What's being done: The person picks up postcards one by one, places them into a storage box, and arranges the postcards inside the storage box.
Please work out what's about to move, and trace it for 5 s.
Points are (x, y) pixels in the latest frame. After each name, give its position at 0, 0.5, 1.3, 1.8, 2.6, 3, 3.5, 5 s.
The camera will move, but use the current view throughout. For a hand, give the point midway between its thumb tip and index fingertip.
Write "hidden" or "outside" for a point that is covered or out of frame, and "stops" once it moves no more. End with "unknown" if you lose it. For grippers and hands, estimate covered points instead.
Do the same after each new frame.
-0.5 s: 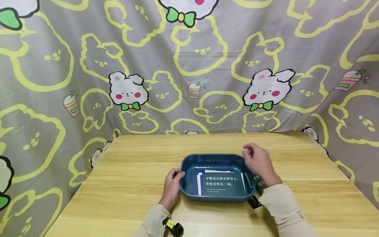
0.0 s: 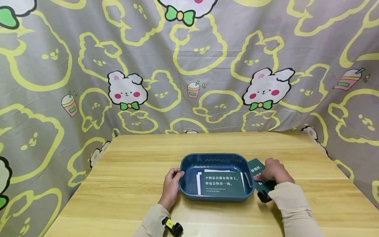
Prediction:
green postcard with three lines of white text: (262, 176) (264, 173) (266, 168) (265, 165) (264, 161) (262, 160) (257, 158) (235, 165)
right hand: (262, 174) (268, 167) (274, 157) (274, 155) (274, 149) (270, 147) (266, 146) (241, 151)

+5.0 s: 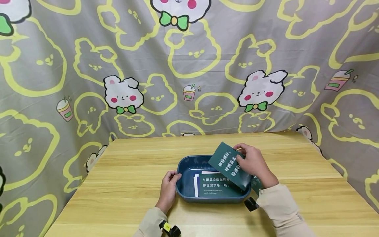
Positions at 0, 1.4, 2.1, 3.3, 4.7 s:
green postcard with three lines of white text: (231, 166) (221, 184) stops
green postcard with faded and white lettering: (258, 182) (258, 182) (258, 182) hidden (258, 153)
right hand: (237, 153) (220, 176) (222, 168) unknown

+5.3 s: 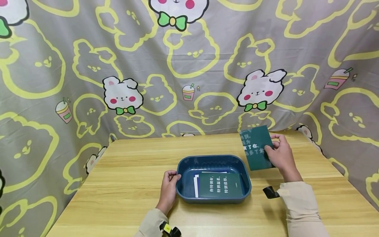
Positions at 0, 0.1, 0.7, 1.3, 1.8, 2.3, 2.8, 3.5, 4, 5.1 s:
green postcard with faded and white lettering: (258, 148) (257, 147) (254, 145) (245, 148) (238, 150) (233, 155) (227, 160) (223, 171) (223, 176) (219, 185)
right hand: (270, 141) (270, 140) (268, 137) (258, 140) (250, 143) (243, 148) (236, 152) (226, 162) (222, 168) (218, 179)

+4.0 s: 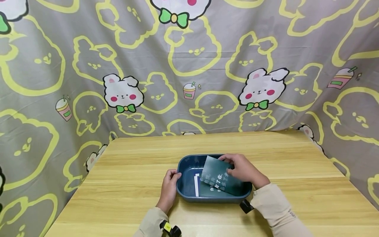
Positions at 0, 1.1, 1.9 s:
green postcard with faded and white lettering: (223, 176) (220, 184) (220, 184)
right hand: (223, 167) (218, 178) (220, 179)

